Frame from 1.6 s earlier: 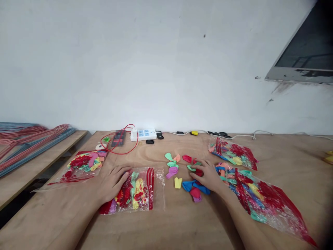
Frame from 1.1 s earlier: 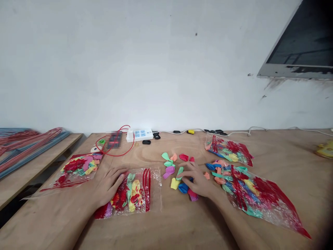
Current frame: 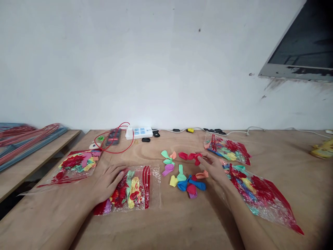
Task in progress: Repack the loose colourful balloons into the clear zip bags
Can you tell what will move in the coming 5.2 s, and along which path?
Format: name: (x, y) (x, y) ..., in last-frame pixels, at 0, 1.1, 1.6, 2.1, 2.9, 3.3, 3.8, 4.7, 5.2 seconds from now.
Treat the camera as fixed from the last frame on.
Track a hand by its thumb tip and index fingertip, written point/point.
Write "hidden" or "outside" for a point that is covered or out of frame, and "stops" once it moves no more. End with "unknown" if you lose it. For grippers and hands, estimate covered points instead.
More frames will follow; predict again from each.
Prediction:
bunch of red balloons: (196, 158) (148, 190) (136, 187) (125, 184) hidden hidden hidden hidden hidden
blue balloons: (187, 184) (187, 184) (187, 184) (187, 184) (185, 184) (200, 180) (199, 183) (174, 193) (169, 183)
left hand: (123, 173)/(128, 168) (123, 173)/(128, 168) (127, 181)/(131, 168) (125, 177)/(129, 166) (122, 175)/(127, 164) (122, 175)/(127, 164) (122, 175)/(127, 164) (168, 183)/(168, 185) (164, 180)/(164, 185)
right hand: (198, 157)/(196, 157) (155, 189)/(148, 184) unknown

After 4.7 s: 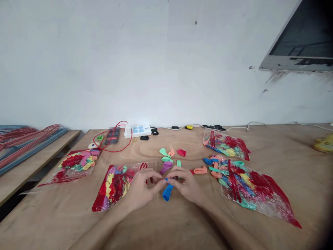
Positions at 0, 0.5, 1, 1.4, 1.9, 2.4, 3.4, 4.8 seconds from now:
blue balloons: (168, 190) (163, 180) (162, 185) (163, 185) (164, 183) (165, 183) (169, 182) (120, 174)
left hand: (165, 180)/(165, 182) (160, 177)/(161, 182) (164, 183)/(163, 188) (165, 191)/(156, 192) (159, 176)/(157, 185) (154, 177)/(152, 179) (113, 169)/(114, 162) (113, 173)/(118, 162)
right hand: (166, 179)/(165, 182) (163, 180)/(165, 185) (164, 183)/(166, 188) (166, 183)/(168, 188) (166, 184)/(167, 190) (170, 180)/(171, 186) (173, 171)/(175, 175) (121, 175)/(121, 174)

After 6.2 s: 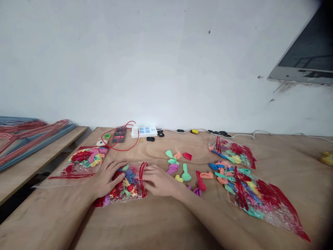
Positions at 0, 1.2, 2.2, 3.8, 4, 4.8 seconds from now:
mint green balloons: (186, 174) (179, 170) (166, 173) hidden hidden hidden
right hand: (141, 184)/(135, 183) (179, 164)/(176, 161) (169, 161)/(170, 164) unknown

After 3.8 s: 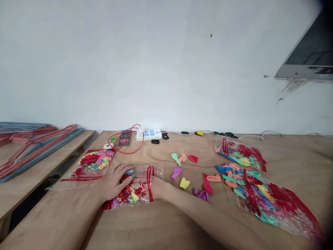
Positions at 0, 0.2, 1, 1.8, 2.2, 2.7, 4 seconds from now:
red balloon: (193, 158) (193, 158) (193, 158) (196, 173) (202, 170) (202, 171) (171, 181)
long red balloon: (207, 184) (207, 184) (207, 184) (207, 184) (207, 184) (207, 171) (175, 177)

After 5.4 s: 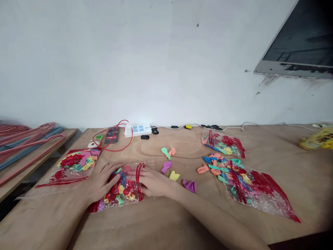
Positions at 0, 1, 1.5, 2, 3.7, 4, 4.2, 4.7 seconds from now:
peach balloon: (203, 169) (180, 171) (180, 173) (179, 171) (126, 172) hidden hidden hidden
dark purple balloon: (189, 185) (189, 185) (189, 185) (183, 178) hidden hidden hidden hidden
yellow balloon: (174, 176) (174, 176) (174, 176) (174, 176) (174, 176) (174, 176) (173, 176) (166, 167)
right hand: (136, 188)/(125, 184) (187, 174)/(183, 179) (191, 188)/(185, 178) (184, 174)/(182, 175) unknown

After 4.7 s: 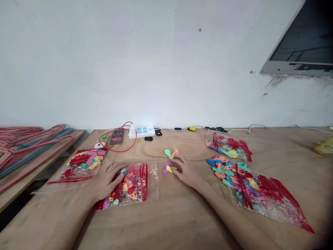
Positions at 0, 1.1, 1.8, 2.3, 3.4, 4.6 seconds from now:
mint green balloon: (168, 153) (168, 153) (168, 153) (168, 153) (189, 153) (173, 149)
right hand: (172, 168)/(169, 163) (165, 163)/(165, 165) (133, 189)/(129, 190) (136, 193)/(130, 194) (191, 146)/(188, 148) (175, 159)/(171, 155)

